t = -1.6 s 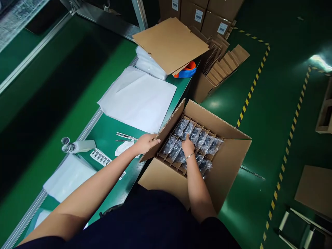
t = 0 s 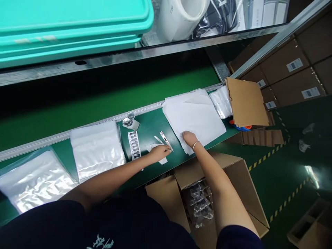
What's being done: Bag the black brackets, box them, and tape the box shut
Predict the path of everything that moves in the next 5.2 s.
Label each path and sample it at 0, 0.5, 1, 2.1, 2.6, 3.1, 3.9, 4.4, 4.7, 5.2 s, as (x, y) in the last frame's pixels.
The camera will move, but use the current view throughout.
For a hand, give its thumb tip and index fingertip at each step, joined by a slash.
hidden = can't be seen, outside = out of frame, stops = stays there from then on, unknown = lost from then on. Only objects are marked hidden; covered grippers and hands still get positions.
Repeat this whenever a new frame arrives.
white foam sheet: (196, 119) (195, 120) (196, 121) (197, 122) (204, 155) (231, 244) (222, 217) (223, 219) (221, 223) outside
left hand: (171, 151)/(172, 150) (181, 135)/(180, 136) (183, 133)/(182, 134) (182, 132)/(181, 133) (192, 148)/(201, 154) (200, 207)/(201, 207) (190, 182)/(189, 181) (188, 181)/(188, 179) (186, 187)/(186, 186) (204, 205)/(211, 196)
right hand: (181, 140)/(183, 137) (187, 135)/(186, 137) (188, 135)/(186, 136) (194, 133)/(192, 134) (214, 189)/(211, 191) (194, 237)/(192, 232) (200, 214)/(197, 206) (213, 218)/(212, 214) (213, 222)/(217, 220) (208, 197)/(213, 190)

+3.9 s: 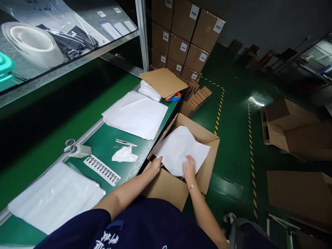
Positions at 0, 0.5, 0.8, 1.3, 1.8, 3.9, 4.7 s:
cardboard packing box: (182, 160) (182, 160) (182, 160) (182, 160) (187, 149) (177, 163) (178, 164)
white foam sheet: (182, 150) (183, 151) (182, 154) (186, 153) (166, 141) stops
notched cardboard sheet: (163, 82) (163, 82) (163, 82) (163, 82) (166, 81) (219, 73) (186, 157)
left hand: (163, 154)/(163, 155) (161, 154)/(163, 154) (163, 159)/(164, 160) (167, 153)/(169, 145) (159, 142)/(163, 134) (160, 141)/(163, 135) (158, 166)/(159, 167)
right hand: (181, 166)/(178, 164) (192, 162)/(192, 161) (193, 163)/(197, 161) (179, 152)/(181, 146) (162, 97)/(164, 93) (255, 129)/(250, 129) (194, 194)/(194, 195)

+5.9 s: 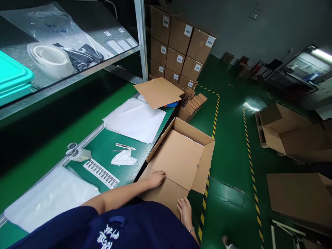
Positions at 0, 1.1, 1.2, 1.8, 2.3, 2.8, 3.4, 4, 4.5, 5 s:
cardboard packing box: (177, 163) (179, 162) (185, 164) (201, 166) (204, 158) (198, 161) (194, 159) (197, 163) (201, 163) (192, 158)
notched cardboard sheet: (178, 158) (212, 157) stops
left hand: (162, 179)/(165, 178) (162, 146)/(156, 148) (163, 148)/(158, 151) (178, 175)/(181, 182) (198, 168)/(188, 165) (185, 159)/(176, 156) (185, 151)/(179, 146) (195, 160)/(191, 156) (218, 204)/(210, 199) (184, 172)/(176, 174)

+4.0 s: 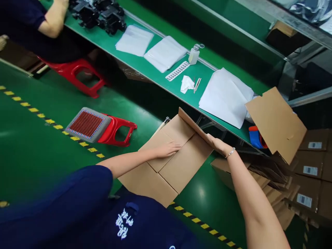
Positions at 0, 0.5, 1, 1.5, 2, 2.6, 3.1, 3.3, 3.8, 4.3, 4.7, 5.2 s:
cardboard packing box: (169, 156) (167, 163) (174, 153) (175, 148) (171, 144) (166, 149) (175, 154) (176, 154) (182, 160) (178, 161) (180, 154) (182, 157)
left hand: (172, 153)/(179, 149) (116, 165)/(126, 161) (163, 135)/(162, 126) (164, 134)/(164, 126) (164, 134)/(163, 125) (141, 155)/(139, 166) (167, 176)/(168, 174) (160, 173)/(158, 170) (148, 151)/(141, 153) (151, 183)/(162, 176) (179, 153)/(185, 146) (181, 151)/(185, 142)
right hand: (204, 134)/(202, 135) (188, 148)/(192, 140) (185, 146)/(190, 140) (177, 148)/(185, 141) (175, 147)/(184, 140) (182, 159)/(180, 157) (175, 159)/(174, 157) (170, 156)/(168, 153) (201, 182)/(201, 182) unknown

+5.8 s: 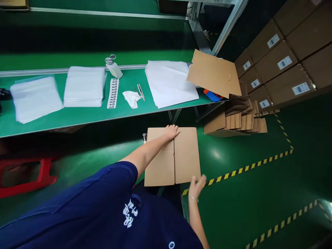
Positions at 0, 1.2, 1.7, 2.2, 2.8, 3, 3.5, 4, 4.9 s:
cardboard packing box: (173, 156) (173, 149) (171, 147) (168, 154) (168, 147) (169, 151) (171, 148) stops
blue and orange tape dispenser: (213, 95) (213, 95) (213, 95) (213, 95) (211, 110) (202, 134) (172, 145) (170, 148) (164, 146)
right hand: (185, 172)/(189, 166) (165, 152)/(164, 141) (168, 144)/(166, 137) (176, 128)/(177, 126) (211, 109)/(211, 108) (206, 127)/(201, 128) (176, 153)/(174, 141) (172, 155)/(171, 144) (164, 152)/(161, 143)

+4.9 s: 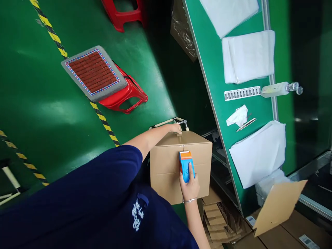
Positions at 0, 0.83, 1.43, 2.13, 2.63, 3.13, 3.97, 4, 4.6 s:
blue and orange tape dispenser: (187, 166) (187, 165) (186, 170) (184, 170) (184, 168) (186, 205) (181, 239) (181, 241) (179, 190)
left hand: (185, 130)/(184, 130) (184, 120)/(183, 120) (182, 101)/(181, 101) (178, 129)/(178, 127) (188, 145)/(191, 139) (190, 153)/(197, 142) (189, 203)/(198, 197) (188, 205)/(196, 200) unknown
right hand: (182, 173)/(190, 164) (183, 173)/(191, 165) (182, 178)/(190, 170) (180, 178)/(190, 169) (180, 176)/(189, 166) (181, 207)/(187, 195) (176, 244)/(181, 231) (176, 247)/(180, 233) (174, 188)/(176, 184)

